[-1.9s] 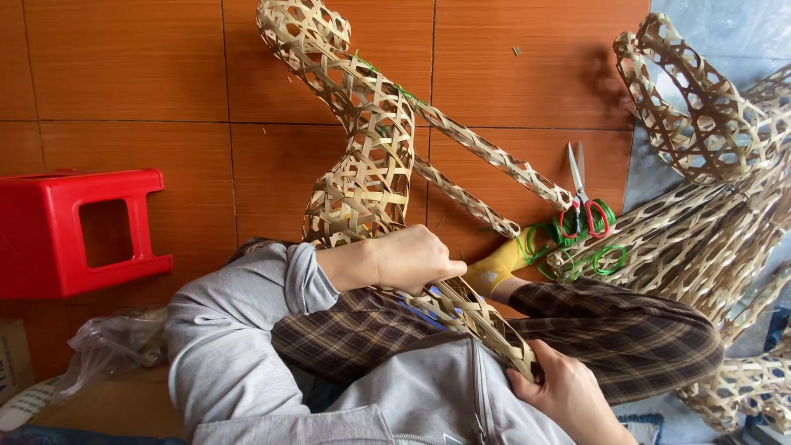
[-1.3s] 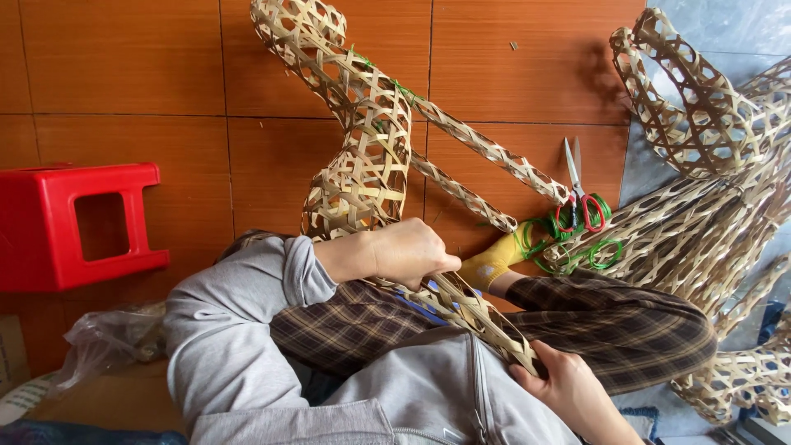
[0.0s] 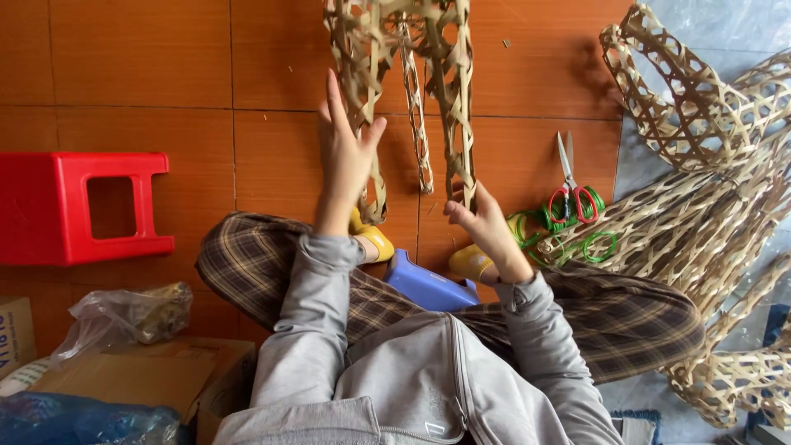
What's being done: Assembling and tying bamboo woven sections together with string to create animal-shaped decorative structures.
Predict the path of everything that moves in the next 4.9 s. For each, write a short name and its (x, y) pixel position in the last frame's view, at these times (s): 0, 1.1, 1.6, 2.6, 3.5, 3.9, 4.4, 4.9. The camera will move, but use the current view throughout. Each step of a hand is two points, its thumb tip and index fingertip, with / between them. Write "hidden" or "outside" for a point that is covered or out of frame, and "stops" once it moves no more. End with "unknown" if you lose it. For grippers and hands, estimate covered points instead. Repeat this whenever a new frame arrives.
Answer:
woven bamboo animal frame: (395, 31) (401, 86) (405, 84) (456, 45) (480, 35) (522, 51) (501, 75) (524, 82)
left hand: (380, 114)/(344, 77) (466, 221)/(467, 206) (465, 210)/(447, 175) (434, 177)/(394, 133) (408, 161)/(399, 148) (415, 137)/(401, 123) (415, 154)/(401, 158) (436, 163)/(429, 112)
right hand: (447, 204)/(450, 185) (448, 64)/(469, 42) (468, 69)/(483, 45) (469, 211)/(448, 194) (487, 283)/(503, 211) (532, 163)/(544, 149) (526, 136)/(535, 133) (539, 146)/(556, 134)

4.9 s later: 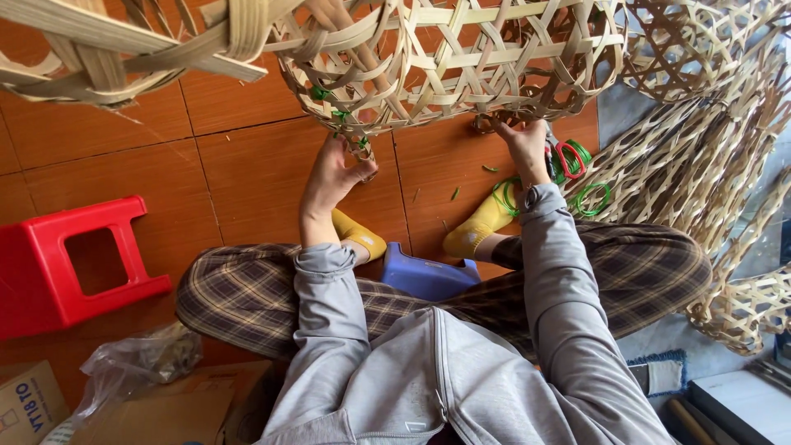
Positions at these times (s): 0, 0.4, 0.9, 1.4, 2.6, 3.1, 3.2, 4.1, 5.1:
woven bamboo animal frame: (457, 62) (467, 55) (464, 52) (454, 47) (460, 48) (458, 59) (460, 65) (469, 74) (471, 63)
left hand: (377, 165)/(364, 114) (361, 135)/(361, 114) (360, 119)/(346, 76) (359, 120)/(355, 94) (363, 136)/(365, 104) (360, 142)/(365, 115) (358, 147)/(354, 111) (311, 149)/(296, 140) (398, 124)/(403, 116)
right hand: (494, 121)/(509, 105) (496, 107)/(514, 93) (508, 88)/(571, 61) (498, 111)/(536, 79) (488, 145)/(523, 128) (485, 144)/(487, 148) (473, 147)/(471, 150) (414, 200)/(410, 193) (441, 130)/(445, 113)

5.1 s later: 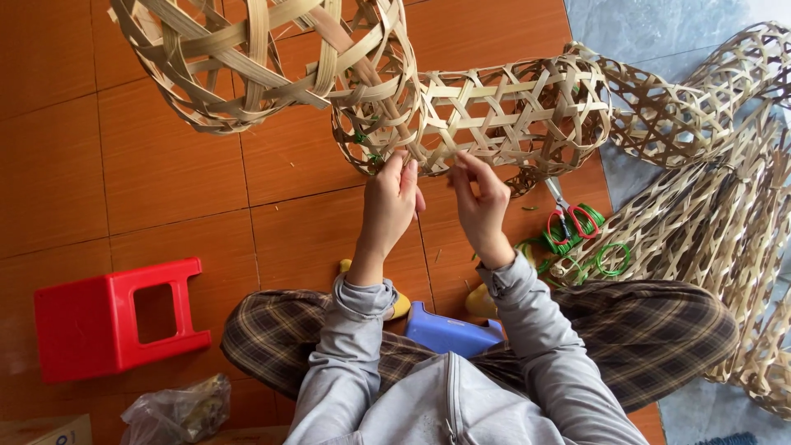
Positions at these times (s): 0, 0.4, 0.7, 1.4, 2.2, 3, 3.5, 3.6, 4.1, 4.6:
woven bamboo animal frame: (476, 117) (477, 121) (476, 123) (471, 123) (476, 113) (441, 129) (417, 125) (413, 116) (378, 160) (385, 178)
left hand: (416, 162)/(422, 158) (416, 163)/(417, 164) (411, 160)/(409, 152) (415, 160)/(414, 171) (412, 167)/(410, 142) (366, 190)/(353, 176) (383, 195)/(374, 181) (370, 184)/(352, 163) (312, 181)/(335, 168) (355, 182)/(360, 176)
right hand: (453, 168)/(456, 155) (452, 161)/(446, 173) (448, 161)/(448, 177) (442, 162)/(444, 183) (456, 186)/(445, 172) (473, 219)/(472, 217) (511, 183)/(524, 159) (512, 183)/(522, 164) (482, 192)/(485, 174) (627, 213)/(637, 199)

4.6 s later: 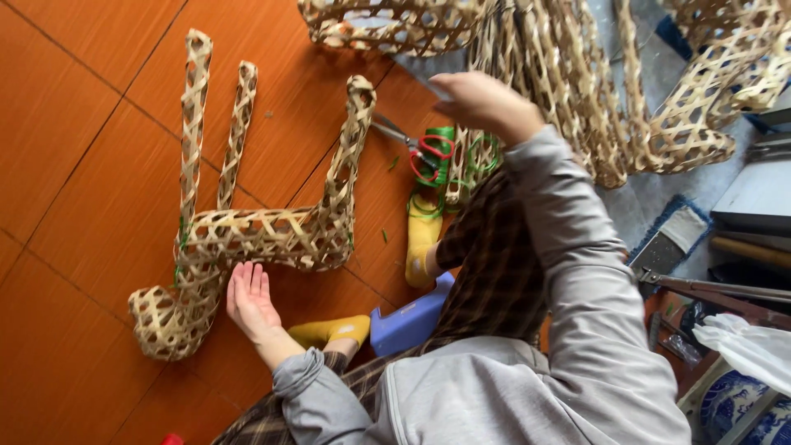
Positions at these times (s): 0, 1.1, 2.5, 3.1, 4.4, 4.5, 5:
woven bamboo animal frame: (260, 237) (260, 237) (252, 239) (249, 238) (224, 228) (215, 244) (222, 264)
thin bamboo strip: hidden (619, 155) (302, 193) (299, 231) hidden hidden (334, 249)
left hand: (231, 278)/(235, 265) (439, 277)/(431, 254) (282, 258)/(282, 244) (315, 234)/(312, 230) (263, 257)/(234, 261) (236, 294)/(205, 299) (307, 257)/(319, 248)
right hand: (434, 110)/(434, 89) (596, 129)/(597, 116) (308, 260)/(289, 252) (315, 235)/(311, 230) (368, 175)/(365, 179) (358, 182)/(355, 179) (344, 245)/(345, 244)

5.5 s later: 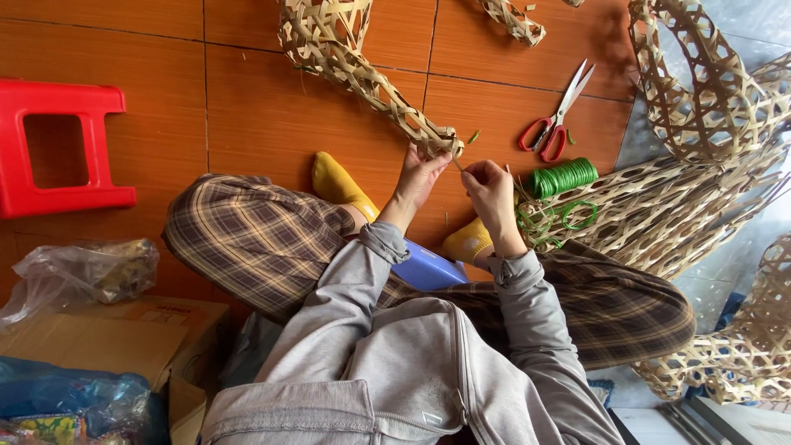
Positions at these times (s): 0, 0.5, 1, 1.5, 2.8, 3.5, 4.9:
woven bamboo animal frame: (325, 31) (324, 36) (326, 34) (325, 40) (333, 45) (369, 23) (410, 21)
thin bamboo strip: (459, 166) (459, 167) (459, 164) (459, 162) (463, 163) (474, 186) (442, 191)
left hand: (448, 154)/(438, 139) (448, 155)/(436, 138) (446, 153)/(435, 139) (447, 150)/(437, 136) (430, 138)/(439, 139) (397, 90)/(397, 91) (403, 114)/(415, 117)
right hand: (463, 172)/(464, 174) (463, 172)/(463, 175) (463, 169)/(465, 171) (463, 164)/(463, 167) (460, 167)/(471, 163) (470, 214)/(454, 210) (448, 177)/(445, 158)

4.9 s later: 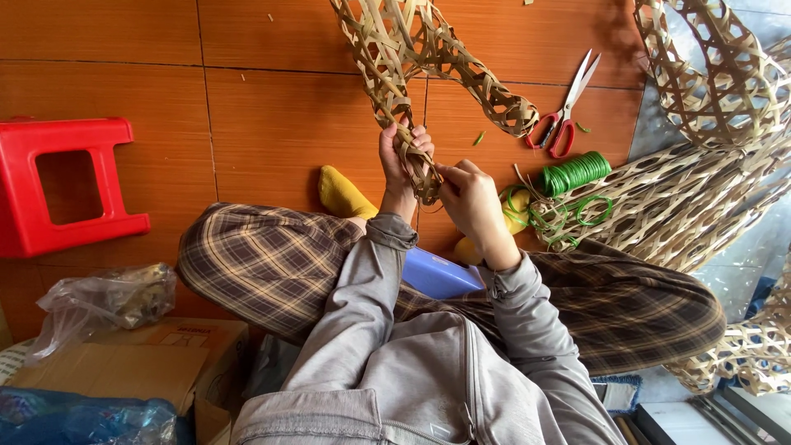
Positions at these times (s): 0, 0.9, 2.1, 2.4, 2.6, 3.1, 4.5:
woven bamboo animal frame: (393, 31) (386, 33) (339, 35) (339, 37) (341, 39) (342, 40) (383, 4)
thin bamboo strip: (435, 198) (437, 168) hidden hidden hidden hidden hidden
left hand: (392, 122)/(405, 124) (395, 118)/(407, 120) (406, 101)/(362, 100) (410, 101)/(361, 99) (413, 103)/(368, 100) (415, 104)/(365, 102) (449, 106)/(411, 75)
right hand: (441, 184)/(436, 165) (445, 171)/(435, 156) (457, 184)/(470, 156) (454, 186)/(471, 149) (457, 183)/(474, 142) (449, 187)/(447, 150) (434, 179)/(456, 136)

